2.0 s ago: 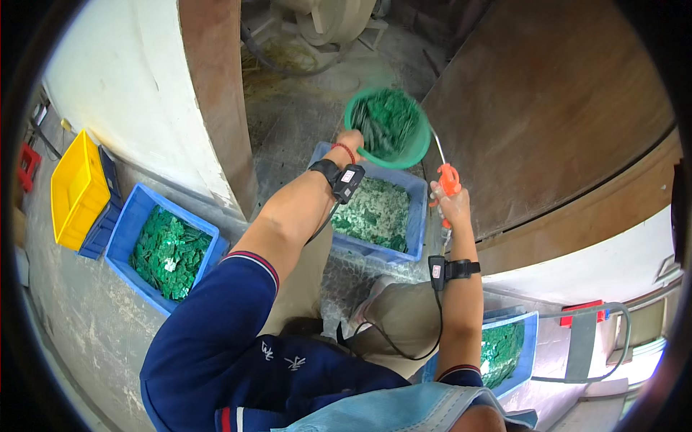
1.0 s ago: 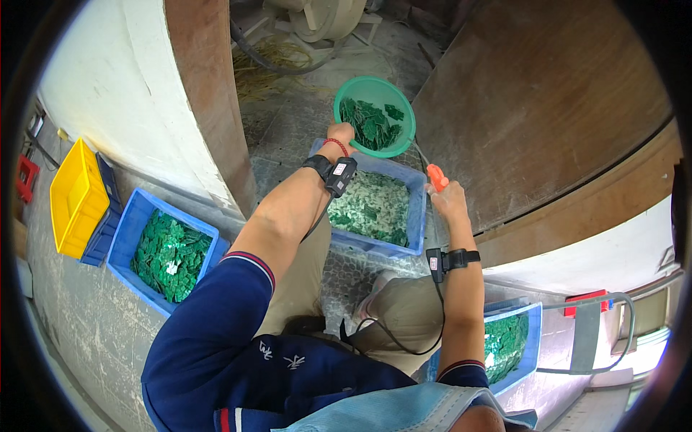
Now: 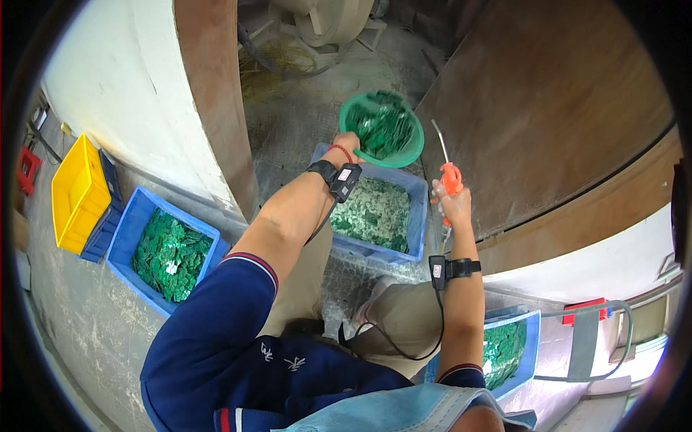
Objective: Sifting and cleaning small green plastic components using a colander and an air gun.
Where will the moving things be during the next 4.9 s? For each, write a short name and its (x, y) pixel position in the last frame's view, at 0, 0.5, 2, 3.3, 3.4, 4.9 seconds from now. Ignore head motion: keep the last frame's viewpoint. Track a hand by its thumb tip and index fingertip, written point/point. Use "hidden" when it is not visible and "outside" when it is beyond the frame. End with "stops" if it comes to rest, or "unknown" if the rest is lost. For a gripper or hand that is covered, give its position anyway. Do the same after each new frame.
green plastic colander: (382, 130) (374, 126) (392, 116) (391, 111) (393, 126) (391, 126)
orange air gun: (451, 178) (449, 181) (463, 179) (463, 179) (466, 182) (423, 180)
left hand: (360, 147)/(359, 146) (353, 155)/(349, 146) (364, 137)/(365, 135) (359, 142)/(358, 132) (365, 149)/(366, 144) (368, 142)/(365, 122)
right hand: (436, 186)/(441, 189) (436, 189)/(441, 194) (447, 183)/(451, 189) (444, 186)/(449, 194) (452, 188)/(455, 195) (418, 194)/(431, 198)

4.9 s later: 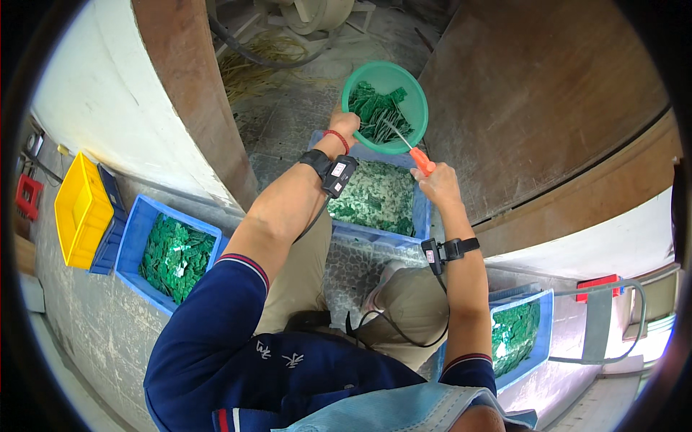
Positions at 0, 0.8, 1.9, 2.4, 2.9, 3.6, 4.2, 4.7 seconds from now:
green plastic colander: (385, 107) (362, 98) (388, 107) (396, 103) (381, 102) (385, 106) (397, 110) (371, 102)
orange air gun: (422, 161) (446, 149) (452, 158) (473, 159) (446, 166) (430, 161) (470, 163) (441, 163)
batch of glossy green plastic pieces: (378, 111) (363, 88) (389, 114) (392, 112) (373, 106) (379, 112) (390, 114) (368, 113)
left hand: (362, 125)/(357, 106) (333, 116)/(330, 118) (360, 124)/(357, 117) (363, 125)/(361, 119) (355, 128)/(356, 121) (361, 125)/(360, 118) (353, 126)/(352, 118) (357, 132)/(349, 130)
right hand: (417, 175)/(432, 179) (430, 155)/(436, 161) (437, 167)/(446, 171) (455, 163)/(459, 168) (437, 179)/(447, 181) (423, 173)/(435, 177) (443, 163)/(449, 169) (434, 177)/(443, 180)

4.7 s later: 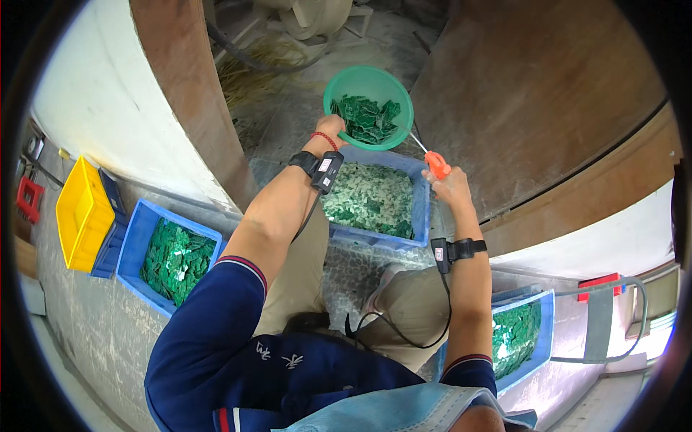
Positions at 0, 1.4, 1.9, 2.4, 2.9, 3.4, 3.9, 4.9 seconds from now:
green plastic colander: (369, 107) (158, 263) (122, 258) (135, 258) (273, 118) (401, 119) (345, 111) (324, 137)
orange air gun: (437, 165) (460, 178) (460, 183) (536, 196) (549, 345) (498, 335) (518, 342) hidden
batch of glossy green plastic pieces: (367, 118) (155, 273) hidden hidden hidden hidden hidden hidden
left hand: (356, 137)/(348, 135) (149, 290)/(134, 266) (135, 288)/(114, 274) (137, 301)/(131, 284) (219, 170)/(232, 143) (365, 135)/(365, 122) (319, 131)/(314, 122) (293, 140)/(294, 134)
right hand: (432, 180)/(441, 182) (454, 168)/(454, 168) (454, 172)/(459, 167) (526, 176)/(524, 172) (551, 330)/(548, 329) (491, 326)/(495, 337) (506, 276)/(518, 274) (412, 243)/(384, 227)

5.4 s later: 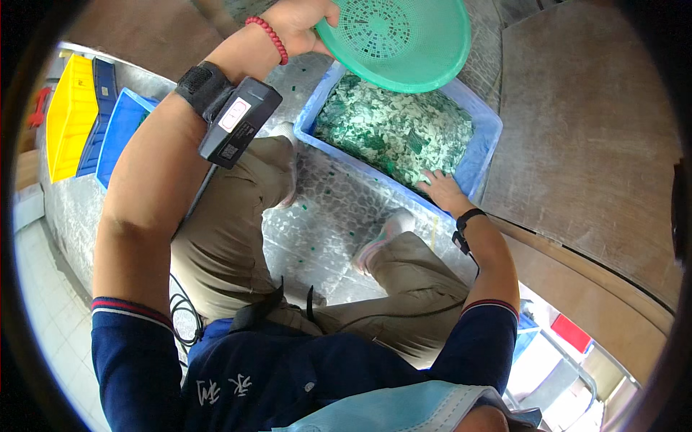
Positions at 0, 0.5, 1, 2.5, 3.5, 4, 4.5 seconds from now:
green plastic colander: (394, 36) (386, 31) (364, 42) (365, 54) stops
left hand: (339, 21)/(350, 10) (336, 18)/(345, 9) (324, 41)/(327, 36) (335, 57)/(344, 44) (331, 51)/(340, 37) stops
right hand: (435, 194)/(422, 187) (432, 191)/(427, 189) (432, 190)/(427, 187) (452, 116)/(472, 128) (430, 121)/(458, 114) (423, 124)/(453, 115) (421, 127)/(446, 109)

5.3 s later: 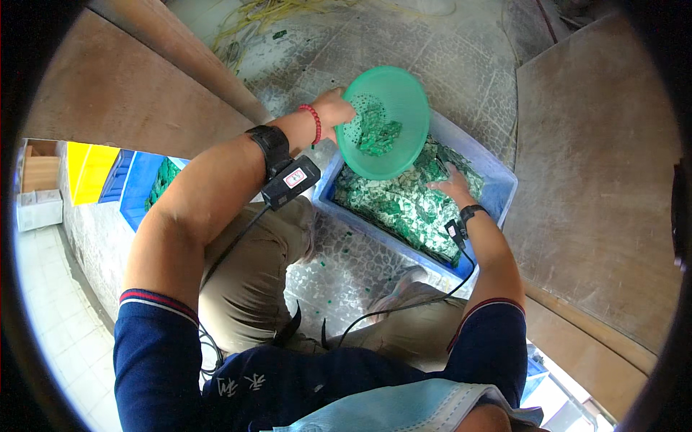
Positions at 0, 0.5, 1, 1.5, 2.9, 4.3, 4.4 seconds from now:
green plastic colander: (383, 122) (382, 122) (381, 126) (378, 130) (414, 153) (373, 97) (374, 98)
batch of dusty green plastic pieces: (377, 133) (377, 134) (376, 137) (370, 138) (416, 163) (364, 108) (365, 108)
left hand: (355, 120)/(359, 103) (347, 122)/(351, 104) (352, 122)/(355, 104) (350, 127)/(355, 106) (390, 145)/(380, 122) (343, 110)/(340, 104) (345, 110)/(342, 104)
right hand: (432, 190)/(453, 167) (430, 185)/(450, 166) (430, 183)/(450, 168) (425, 182)/(445, 168) (432, 150)/(439, 140) (411, 153)/(447, 153) (410, 155)/(447, 152)

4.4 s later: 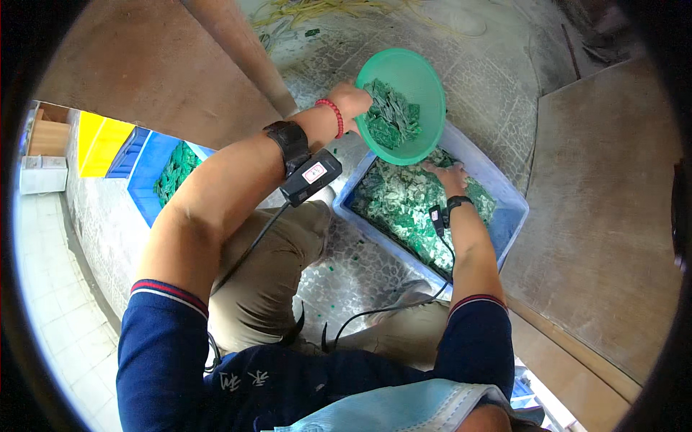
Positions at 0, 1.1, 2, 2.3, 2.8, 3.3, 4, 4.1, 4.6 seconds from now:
green plastic colander: (400, 106) (403, 108) (394, 105) (400, 108) (436, 139) (422, 83) (400, 83) stops
batch of dusty green plastic pieces: (390, 116) (393, 116) (385, 114) (392, 117) (427, 153) (421, 97) (398, 93) stops
left hand: (370, 115)/(367, 109) (367, 113)/(372, 101) (366, 110)/(366, 97) (372, 118)/(371, 104) (412, 132)/(405, 125) (392, 97)/(395, 89) (378, 91)/(378, 82) (377, 92)/(378, 82) (372, 98)/(374, 90)
right hand: (428, 168)/(464, 168) (410, 169)/(440, 156) (427, 162)/(448, 156) (457, 169)/(474, 165) (438, 141)/(462, 126) (478, 147)/(484, 147) (400, 144)/(421, 135) (401, 144)/(417, 135) (403, 152)/(423, 141)

